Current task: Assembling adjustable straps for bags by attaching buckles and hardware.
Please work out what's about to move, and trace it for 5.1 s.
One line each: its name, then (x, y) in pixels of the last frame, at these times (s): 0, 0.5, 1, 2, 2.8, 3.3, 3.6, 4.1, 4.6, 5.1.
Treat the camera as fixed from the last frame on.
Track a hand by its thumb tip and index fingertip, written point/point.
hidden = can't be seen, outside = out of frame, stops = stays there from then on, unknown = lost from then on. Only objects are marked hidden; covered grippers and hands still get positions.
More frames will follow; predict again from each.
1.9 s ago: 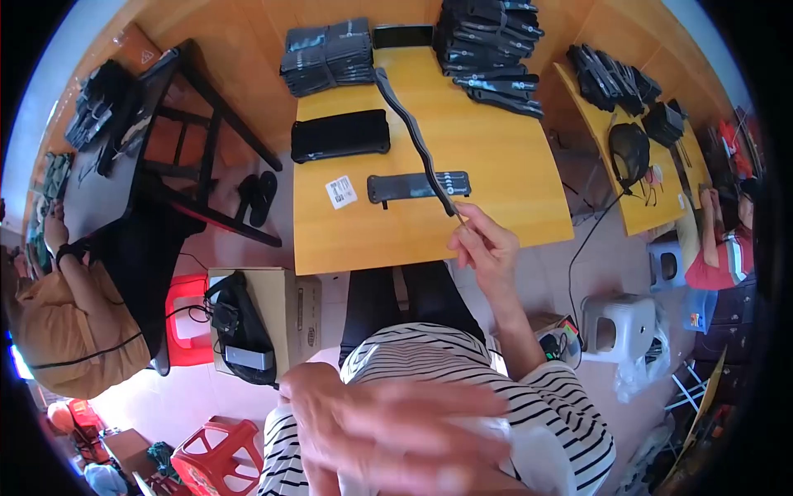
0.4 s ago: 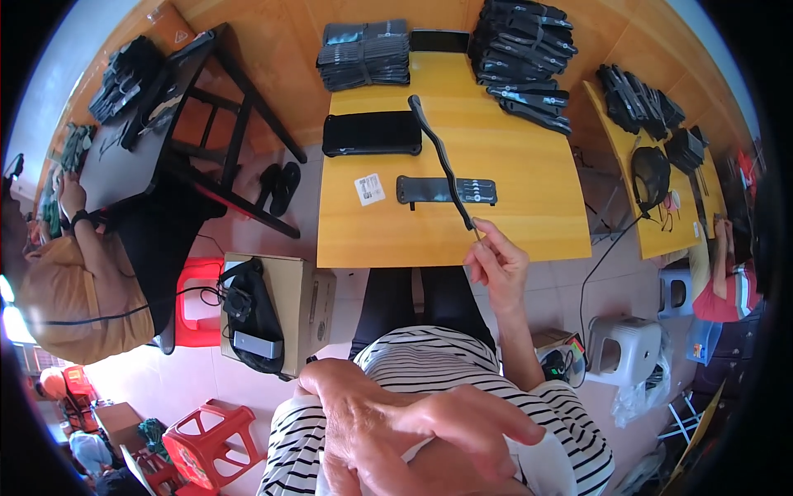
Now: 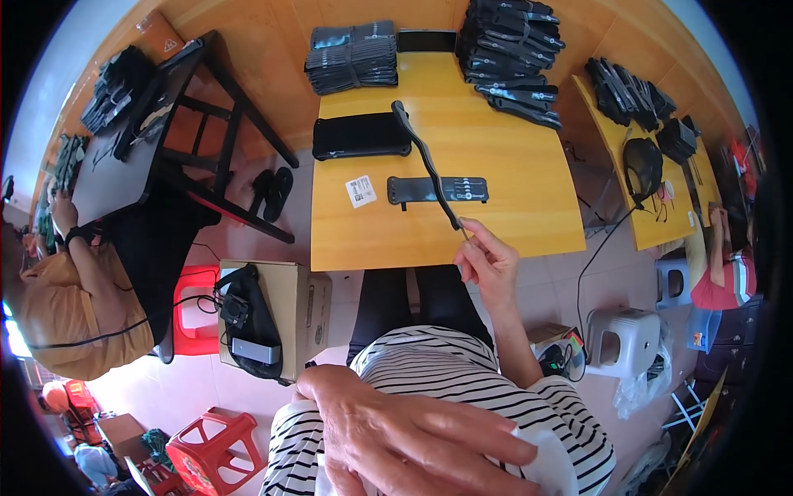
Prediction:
black strap with white logo: (429, 161) (404, 198) (420, 193) (451, 216) (461, 233) (454, 253) (453, 243) (440, 263) (347, 216) (347, 216)
black strap with white logo: hidden hidden hidden hidden (484, 225) (470, 245) (501, 206) (531, 141) (547, 136) (417, 252)
orange-handled awl: (467, 238) (450, 254) (442, 259) (467, 284) (488, 254) (484, 259) (512, 240) (564, 136) (576, 177) (464, 294)
left hand: outside (441, 245)/(423, 243) (427, 253)/(408, 255) (429, 255)/(422, 269) (456, 238)/(457, 265) (456, 249)/(450, 276) (445, 243)/(441, 273) (383, 295)/(378, 320) (337, 258)/(356, 276) (412, 235)/(439, 257)
right hand: (466, 244)/(461, 220) (450, 257)/(442, 232) (442, 264)/(428, 243) (457, 266)/(440, 250) (499, 208)/(503, 230) (479, 227)/(484, 247) (522, 186)/(530, 210) (577, 116)/(580, 128) (584, 135)/(580, 150) (469, 286)/(467, 277)

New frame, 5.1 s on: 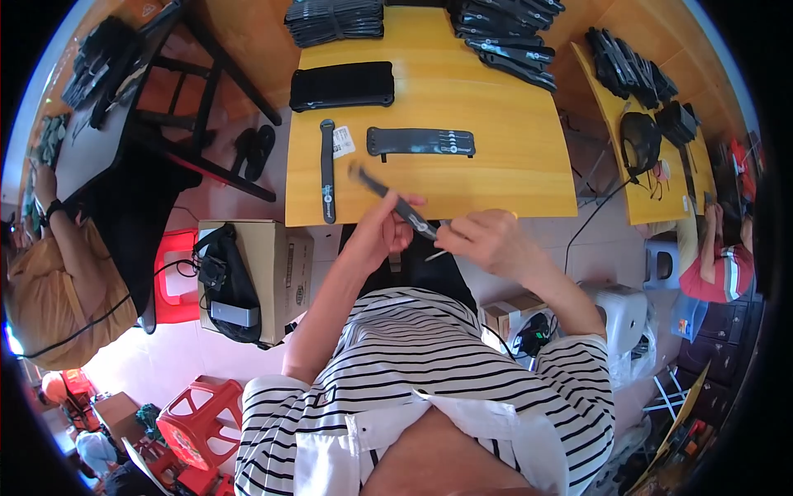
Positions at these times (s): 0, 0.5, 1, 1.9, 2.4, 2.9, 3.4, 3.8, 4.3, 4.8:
black strap with white logo: (396, 205) (400, 191) (418, 163) (421, 153) stops
orange-handled awl: (446, 252) (479, 227) (492, 185) (495, 160) (492, 157) (491, 157) stops
left hand: (391, 187)/(421, 212) (399, 183)/(415, 186) (374, 162)/(377, 159) (376, 151)/(371, 153) stops
right hand: (452, 243)/(450, 233) (458, 212)/(455, 213) (474, 166)/(475, 171) (474, 155)/(476, 161) stops

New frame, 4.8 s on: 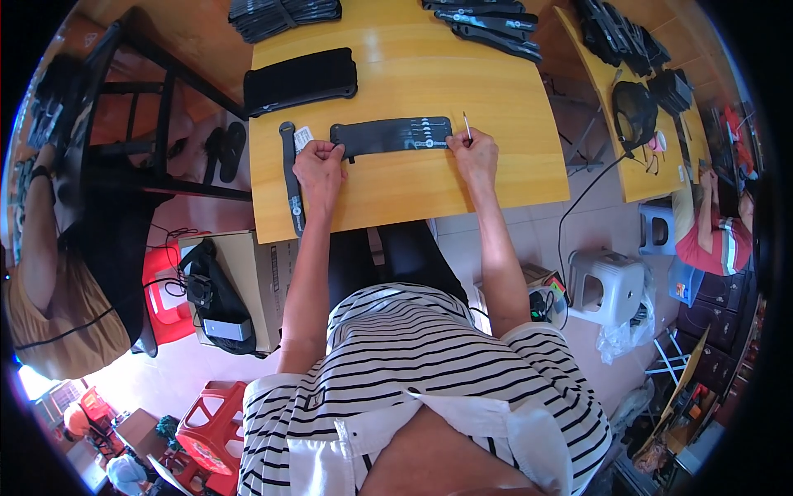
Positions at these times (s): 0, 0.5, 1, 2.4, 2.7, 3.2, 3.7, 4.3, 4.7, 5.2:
black strap with white logo: (290, 177) (290, 177) (290, 177) (283, 192) (277, 189) (267, 189) (260, 212) (285, 224) (278, 222) (286, 178)
orange-handled awl: (468, 135) (469, 130) (493, 158) (375, 234) (377, 233) (378, 232) (378, 230) (381, 227) stops
left hand: (340, 144)/(336, 150) (339, 143)/(329, 146) (298, 186)/(279, 187) (317, 198)/(336, 193) (325, 198)/(336, 190) (329, 201)/(333, 189) (330, 205)/(330, 187) (341, 192)/(336, 185) (344, 191)/(337, 185) (356, 201)/(352, 196)
right hand: (451, 138)/(457, 145) (450, 136)/(459, 140) (474, 155)/(477, 157) (380, 235)/(358, 209) (381, 236)/(358, 207) (380, 234)/(359, 207) (377, 228)/(358, 196) (381, 219)/(367, 184) (376, 212)/(365, 186) (386, 222)/(373, 205)

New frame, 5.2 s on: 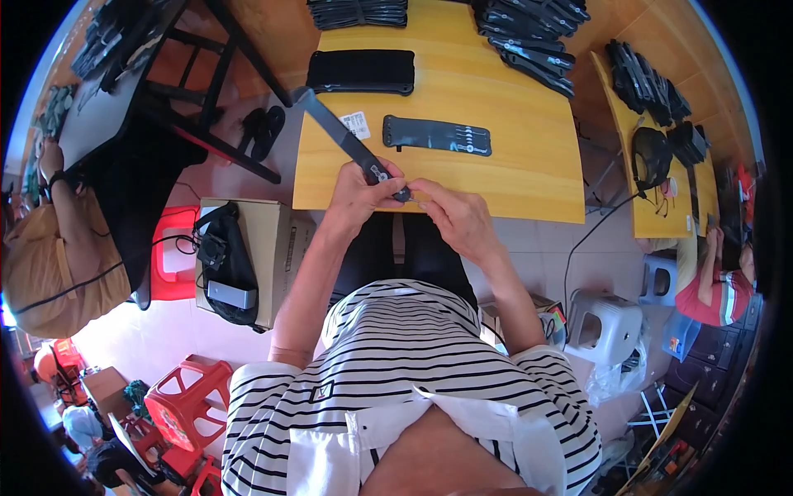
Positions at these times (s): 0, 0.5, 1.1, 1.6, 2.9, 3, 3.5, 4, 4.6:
black strap with white logo: (348, 141) (347, 147) (375, 135) (355, 159) (376, 208) (376, 205) hidden hidden (432, 192)
orange-handled awl: (425, 205) (424, 208) (419, 208) (413, 199) (388, 220) (388, 220) hidden hidden (462, 215)
left hand: (403, 180)/(399, 175) (404, 176)/(400, 172) (407, 186)/(407, 183) (400, 203)/(387, 211) (371, 221)/(364, 251) (372, 219)/(366, 249) (387, 200)/(381, 235) (394, 198)/(394, 229) (423, 181)/(420, 217)
right hand: (426, 204)/(418, 185) (422, 204)/(416, 189) (425, 210)/(413, 197) (416, 206)/(401, 193) (381, 231)/(395, 233) (382, 229)/(396, 232) (397, 205)/(404, 224) (400, 206)/(403, 227) (463, 170)/(468, 192)

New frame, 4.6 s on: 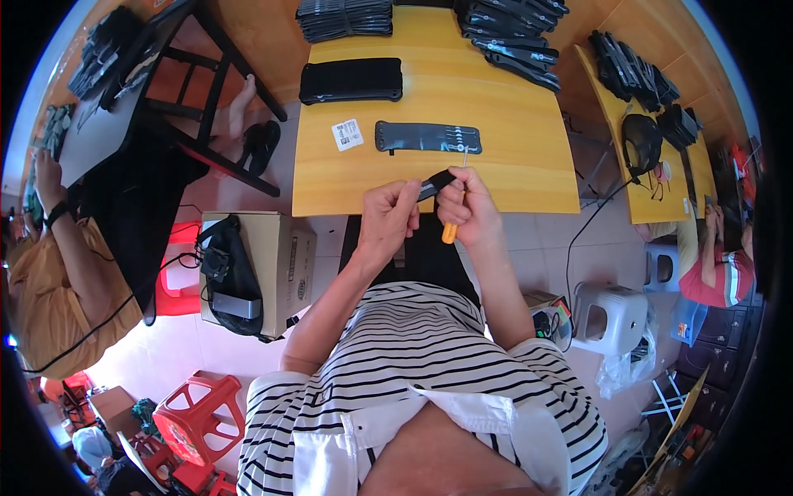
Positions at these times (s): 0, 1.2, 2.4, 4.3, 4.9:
black strap with white logo: (425, 191) (327, 166) stops
black strap with white logo: (442, 179) (588, 124) (397, 180) (432, 138) (433, 139)
orange-handled awl: (455, 211) (609, 132) (473, 216) (496, 156) (496, 157)
left hand: (414, 180)/(414, 214) (280, 196)/(298, 223) (400, 177)/(420, 184) (383, 146)/(379, 148) (383, 146)/(378, 149)
right hand: (452, 167)/(459, 188) (630, 112)/(630, 125) (458, 208)/(455, 206) (478, 156)/(482, 161) (479, 156)/(482, 161)

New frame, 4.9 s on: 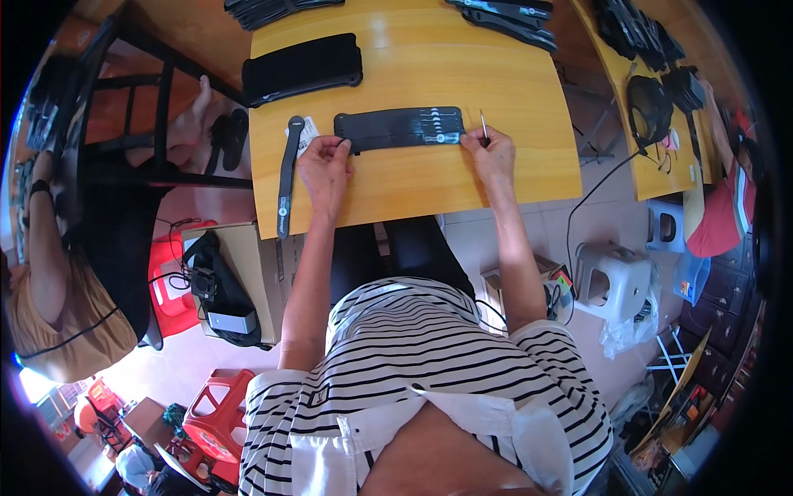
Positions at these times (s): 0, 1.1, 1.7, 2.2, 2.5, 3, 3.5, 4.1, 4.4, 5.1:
orange-handled awl: (484, 135) (482, 134) (481, 132) (480, 131) (480, 128) (503, 118) (473, 106) (473, 106) (506, 115) (377, 223)
left hand: (348, 140)/(343, 144) (347, 139)/(343, 143) (347, 138)/(343, 144) (347, 138)/(341, 143) (346, 138)/(337, 140) (326, 135)/(314, 126) (416, 131)/(389, 95) (371, 125)/(344, 99) (292, 185)/(270, 170) (334, 196)/(331, 193)
right hand: (464, 136)/(468, 140) (464, 135)/(469, 141) (464, 136)/(469, 141) (462, 134)/(469, 141) (463, 133)/(468, 138) (482, 122)/(486, 124) (440, 87)/(451, 83) (438, 85)/(451, 79) (499, 111)/(499, 111) (362, 227)/(363, 209)

